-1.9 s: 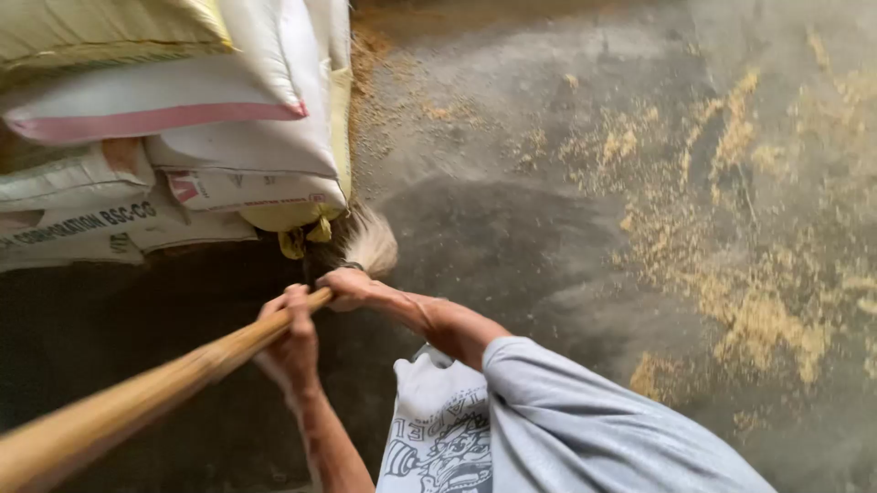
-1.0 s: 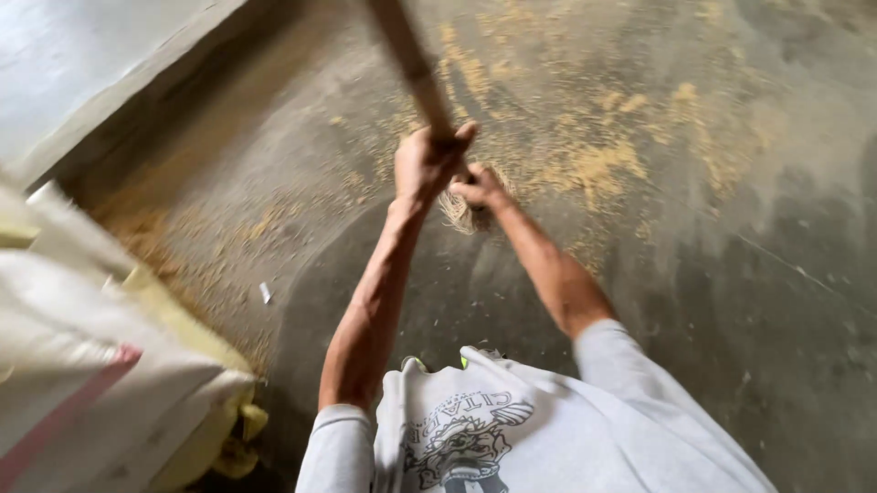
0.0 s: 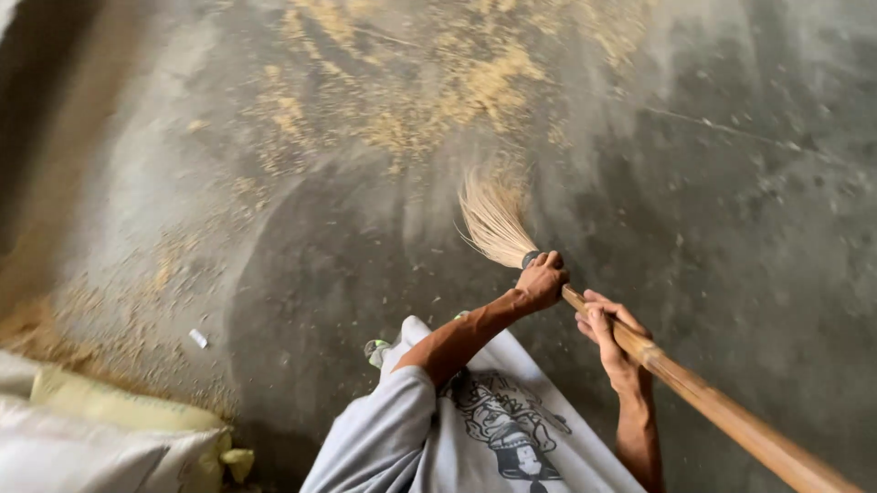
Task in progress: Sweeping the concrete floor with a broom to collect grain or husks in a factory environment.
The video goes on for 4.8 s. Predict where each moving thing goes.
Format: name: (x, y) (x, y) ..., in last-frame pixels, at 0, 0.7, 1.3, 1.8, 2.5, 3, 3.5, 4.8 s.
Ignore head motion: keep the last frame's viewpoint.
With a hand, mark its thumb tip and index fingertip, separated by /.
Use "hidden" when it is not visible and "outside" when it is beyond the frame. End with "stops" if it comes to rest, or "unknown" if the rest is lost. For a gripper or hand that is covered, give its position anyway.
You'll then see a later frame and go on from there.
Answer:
straw broom with long bamboo handle: (582, 305) (574, 316) (424, 199) (528, 249) (362, 142) (332, 75) (470, 49) (231, 0)
left hand: (566, 292)/(569, 284) (534, 298)/(528, 297) (387, 207)/(384, 203) (531, 258)/(531, 249) (342, 173)/(328, 158) (317, 106)/(312, 106) (469, 70)/(463, 66) (250, 40)/(238, 29)
right hand: (597, 311)/(588, 308) (614, 313)/(604, 311) (444, 173)/(438, 177) (589, 275)/(589, 277) (335, 117)/(334, 123) (338, 32)/(332, 38) (503, 8)/(501, 17) outside

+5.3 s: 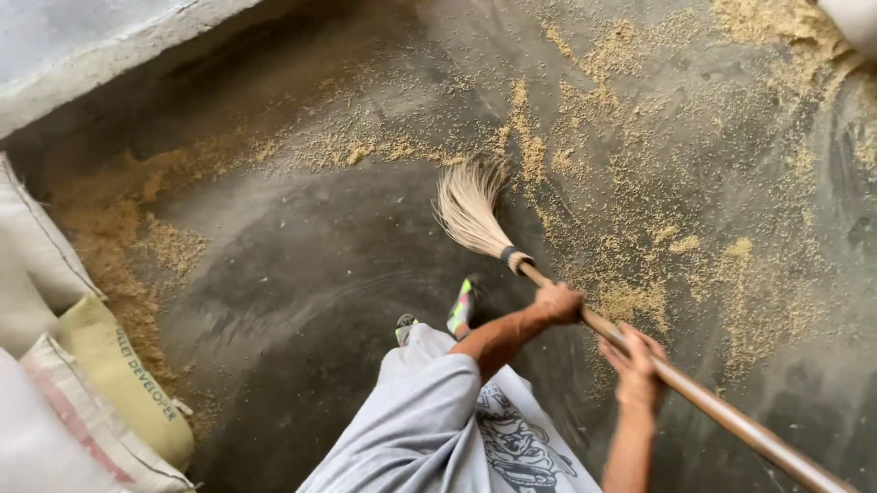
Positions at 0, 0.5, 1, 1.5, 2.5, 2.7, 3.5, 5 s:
straw broom with long bamboo handle: (600, 325) (410, 219) (406, 196) (600, 179) (312, 136) (284, 91) (461, 72) outside
left hand: (582, 318)/(578, 308) (383, 235)/(376, 215) (369, 206)/(358, 210) (580, 189)/(576, 174) (279, 157)/(268, 155) (276, 103)/(262, 108) (463, 94)/(461, 86) (279, 7)/(271, 4)
right hand: (632, 331)/(625, 327) (396, 217)/(390, 214) (406, 190)/(398, 188) (648, 177)/(640, 173) (281, 121)/(275, 120) (282, 66)/(273, 64) (465, 40)/(466, 43) outside

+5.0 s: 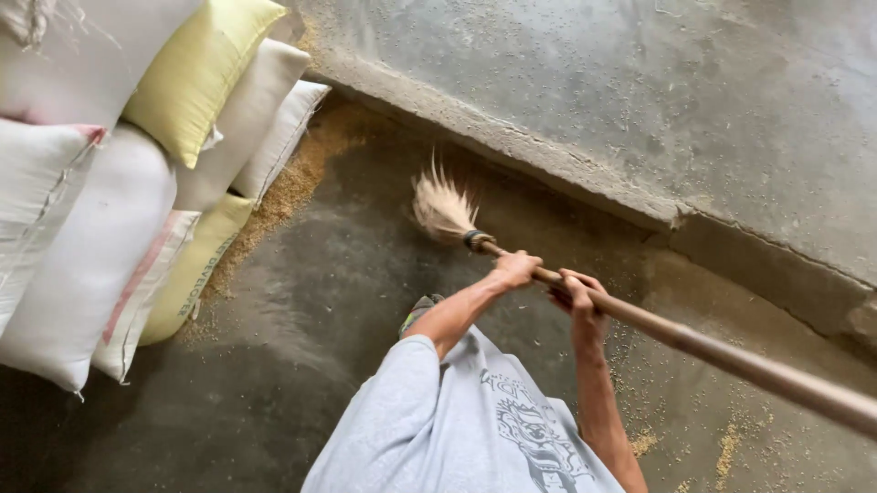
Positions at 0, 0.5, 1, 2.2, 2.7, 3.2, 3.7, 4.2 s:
straw broom with long bamboo handle: (555, 279) (459, 233) (440, 258) (587, 251) (605, 415) outside outside (654, 463)
left hand: (538, 281)/(539, 271) (442, 232)/(437, 221) (427, 265)/(417, 265) (560, 267)/(553, 253) (575, 386)/(575, 380) outside outside (607, 409)/(611, 405)
right hand: (573, 279)/(567, 271) (463, 236)/(458, 232) (464, 250)/(457, 249) (649, 252)/(635, 246) (640, 433)/(632, 424) outside outside (690, 492)/(691, 482)

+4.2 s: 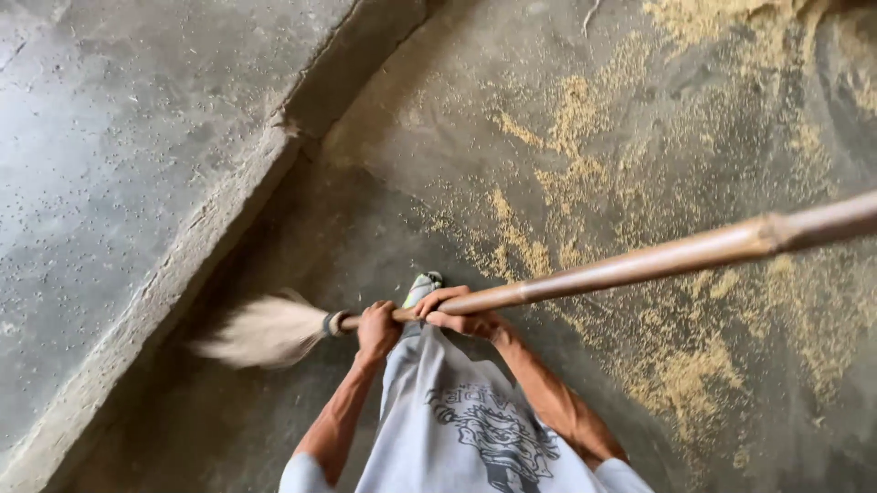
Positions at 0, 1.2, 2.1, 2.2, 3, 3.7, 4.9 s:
straw broom with long bamboo handle: (432, 310) (462, 223) (550, 238) (557, 270) (373, 389) (288, 298) (340, 284)
left hand: (397, 317)/(395, 311) (433, 239)/(430, 235) (537, 231)/(541, 224) (547, 264)/(551, 258) (380, 391)/(391, 391) (299, 281)/(310, 281) (345, 279)/(357, 290)
right hand: (432, 322)/(423, 318) (491, 209)/(485, 203) (562, 242)/(565, 237) (577, 293)/(579, 284) (359, 401)/(368, 397) (304, 292)/(312, 291) (326, 295)/(340, 294)

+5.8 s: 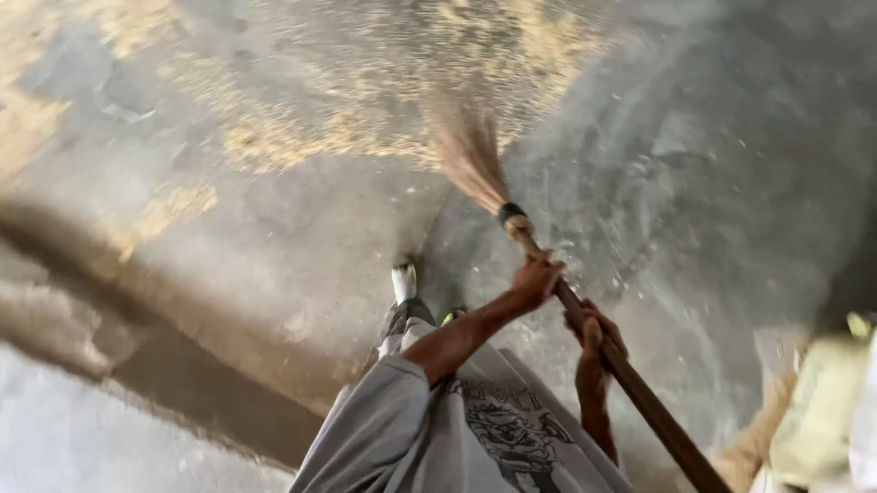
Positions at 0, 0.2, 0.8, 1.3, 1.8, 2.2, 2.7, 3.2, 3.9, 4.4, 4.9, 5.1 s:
straw broom with long bamboo handle: (565, 294) (589, 320) (456, 228) (496, 164) (578, 187) (510, 173) (513, 93) (641, 117) (505, 38) outside (641, 58) (629, 32)
left hand: (559, 286)/(562, 268) (580, 314)/(593, 299) (436, 223)/(434, 215) (489, 174)/(490, 159) (568, 197)/(579, 183) (503, 173)/(507, 171) (500, 102)/(502, 95) (625, 133)/(630, 120) (490, 52)/(487, 47) (583, 16)/(583, 8) (629, 85)/(636, 79) (615, 60)/(618, 54)
right hand: (591, 320)/(586, 308) (607, 339)/(606, 331) (450, 210)/(449, 203) (498, 156)/(496, 148) (556, 171)/(557, 167) (511, 156)/(511, 152) (524, 65)/(520, 61) (653, 82)/(654, 78) outside outside (653, 18)/(651, 19) outside

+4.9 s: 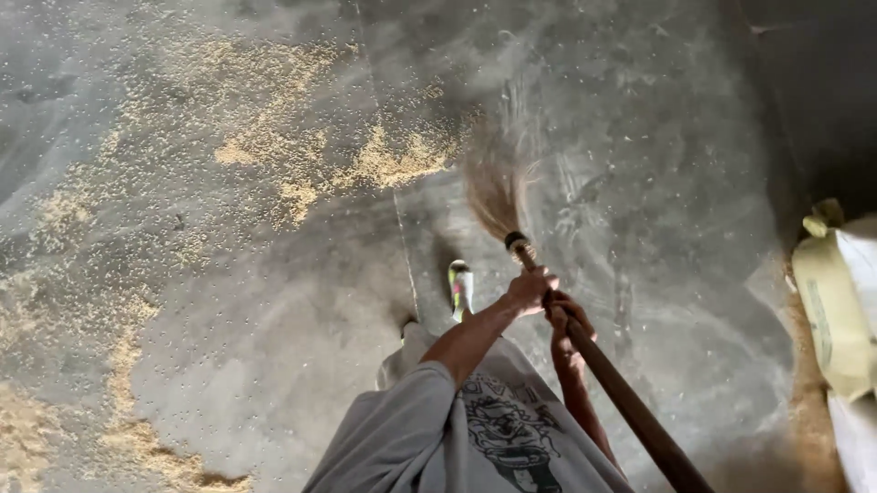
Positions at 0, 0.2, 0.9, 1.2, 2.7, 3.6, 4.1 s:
straw broom with long bamboo handle: (554, 301) (520, 266) (445, 195) (539, 165) (395, 104) (397, 128) (270, 79)
left hand: (549, 298)/(550, 286) (515, 265)/(514, 257) (434, 197)/(429, 192) (535, 171)/(529, 160) (399, 105)/(391, 98) (400, 136)/(399, 131) (256, 102)/(248, 99)
right hand: (553, 305)/(549, 299) (510, 264)/(507, 258) (455, 193)/(450, 191) (547, 165)/(544, 162) (375, 98)/(372, 96) (392, 114)/(390, 112) (243, 53)/(239, 55)

